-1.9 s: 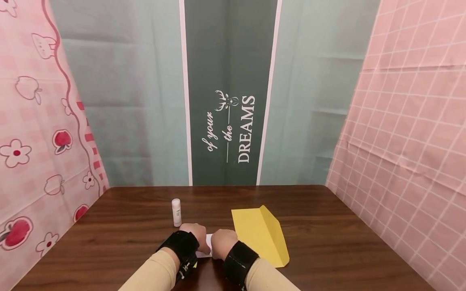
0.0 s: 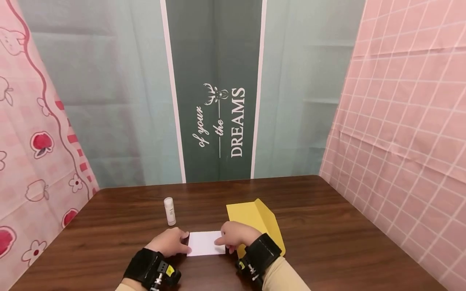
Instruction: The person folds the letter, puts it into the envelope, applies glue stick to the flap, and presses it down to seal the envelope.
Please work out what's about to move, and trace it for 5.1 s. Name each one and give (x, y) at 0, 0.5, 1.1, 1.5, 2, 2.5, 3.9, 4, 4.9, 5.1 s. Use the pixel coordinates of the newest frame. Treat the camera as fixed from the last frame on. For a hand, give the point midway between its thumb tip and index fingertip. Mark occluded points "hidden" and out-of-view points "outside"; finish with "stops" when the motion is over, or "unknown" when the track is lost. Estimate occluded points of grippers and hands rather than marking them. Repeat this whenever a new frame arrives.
folded white letter: (206, 243) (207, 244) (207, 244) (207, 243) (209, 246) (212, 242) (244, 209) (244, 208) (253, 206) (253, 206)
right hand: (225, 250) (227, 251) (226, 248) (219, 240) (220, 248) (225, 242) (255, 211) (255, 212) (264, 208) (264, 208)

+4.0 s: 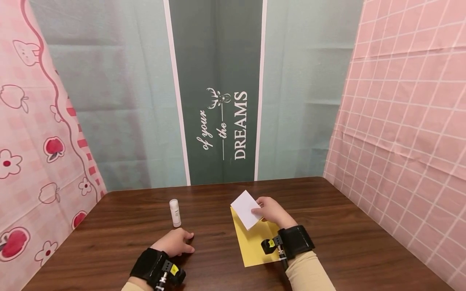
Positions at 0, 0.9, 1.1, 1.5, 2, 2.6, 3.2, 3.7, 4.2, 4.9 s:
folded white letter: (248, 209) (256, 206) (256, 207) (254, 208) (252, 209) (251, 214) (249, 219) (246, 223) (241, 223) (240, 227)
yellow envelope: (259, 236) (259, 236) (259, 236) (263, 234) (249, 235) (230, 234) (225, 234) stops
right hand: (258, 213) (267, 209) (267, 209) (265, 210) (263, 212) (261, 215) (260, 220) (255, 220) (250, 222) (250, 226)

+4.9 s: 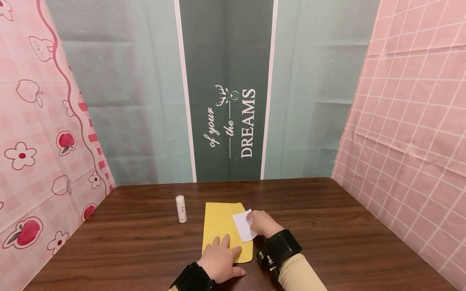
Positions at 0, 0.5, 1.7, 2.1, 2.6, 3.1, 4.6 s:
left hand: (248, 266) (242, 259) (242, 260) (241, 260) (217, 248) (212, 252) (209, 251)
right hand: (255, 225) (255, 227) (255, 228) (252, 227) (250, 227) (245, 230) (248, 233)

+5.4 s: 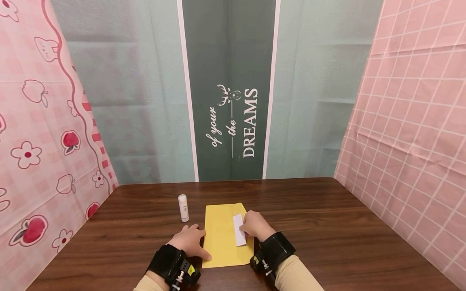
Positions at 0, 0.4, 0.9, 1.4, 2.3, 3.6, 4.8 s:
folded white letter: (239, 230) (237, 230) (237, 230) (237, 229) (236, 230) (234, 221) hidden
right hand: (247, 234) (244, 234) (243, 233) (243, 232) (240, 233) (236, 230) (236, 221)

